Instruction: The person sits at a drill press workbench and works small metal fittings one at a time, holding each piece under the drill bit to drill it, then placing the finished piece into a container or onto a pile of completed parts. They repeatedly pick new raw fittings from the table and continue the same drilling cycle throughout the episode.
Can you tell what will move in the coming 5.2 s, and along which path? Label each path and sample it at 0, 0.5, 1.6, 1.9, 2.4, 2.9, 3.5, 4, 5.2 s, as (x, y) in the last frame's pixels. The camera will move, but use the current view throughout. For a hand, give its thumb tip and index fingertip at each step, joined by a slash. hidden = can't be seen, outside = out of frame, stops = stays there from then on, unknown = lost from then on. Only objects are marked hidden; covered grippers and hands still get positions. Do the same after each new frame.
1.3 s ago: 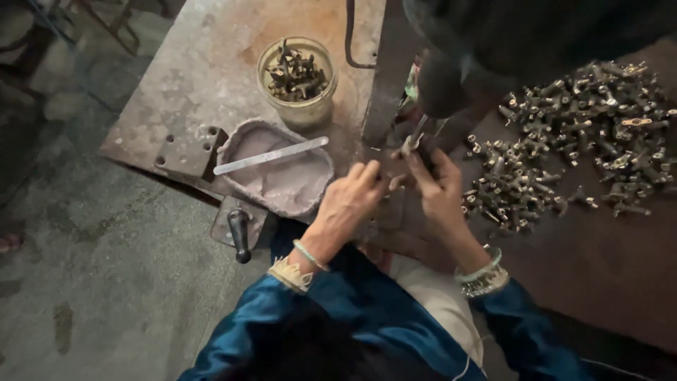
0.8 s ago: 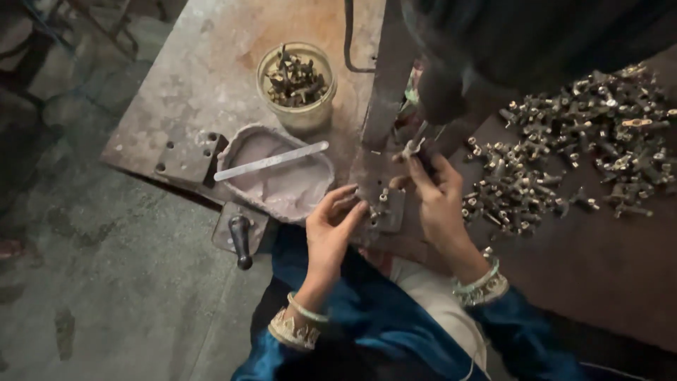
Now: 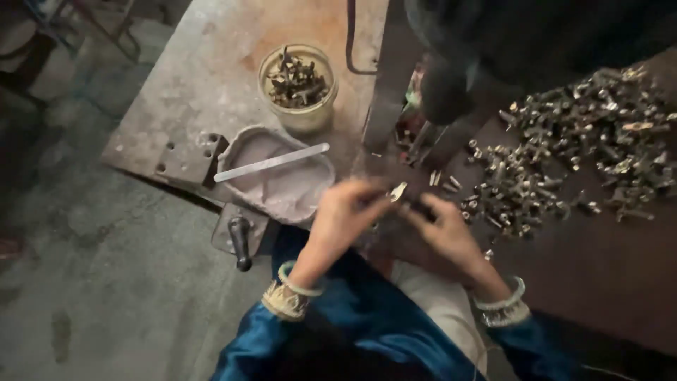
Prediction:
cross-shaped metal fitting: (398, 193) (393, 197) (410, 149) (416, 146) (413, 149) (421, 149) (420, 151) (420, 153) (405, 191)
small metal fitting: hidden hidden (445, 210) (466, 228) (420, 213) (389, 203) (389, 203) (389, 203) hidden
small metal pin: hidden hidden hidden hidden hidden hidden (319, 192) (376, 218) hidden
left hand: (383, 196)/(381, 180) (385, 204)/(380, 185) (441, 220)/(446, 205) (437, 241)/(450, 221) (397, 218)/(399, 194) (354, 231)/(362, 217) (311, 194)/(312, 184) (373, 232)/(372, 221) (379, 198)/(395, 173)
right hand: (411, 200)/(407, 185) (411, 213)/(407, 199) (421, 159)/(406, 149) (422, 159)/(406, 146) (419, 161)/(405, 149) (418, 159)/(411, 148) (420, 162)/(414, 147) (422, 161)/(413, 152) (412, 196)/(408, 182)

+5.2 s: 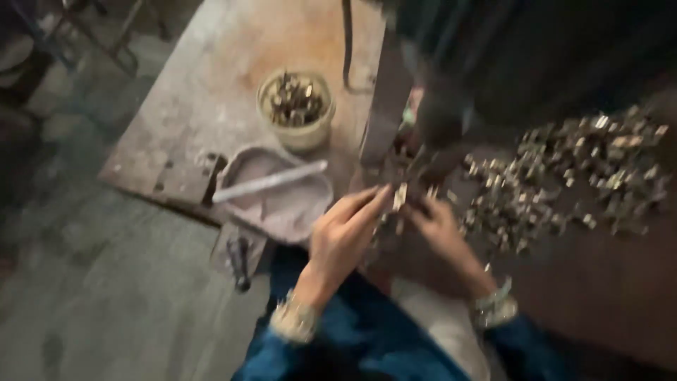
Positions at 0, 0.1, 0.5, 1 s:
cross-shaped metal fitting: (400, 197) (401, 199) (386, 212) (404, 170)
left hand: (375, 204)/(391, 179) (362, 206)/(371, 188) (346, 193)/(347, 179) (399, 184)/(392, 159)
right hand: (407, 201)/(403, 188) (407, 210)/(404, 196) (412, 236)/(400, 217) (404, 187)/(399, 172)

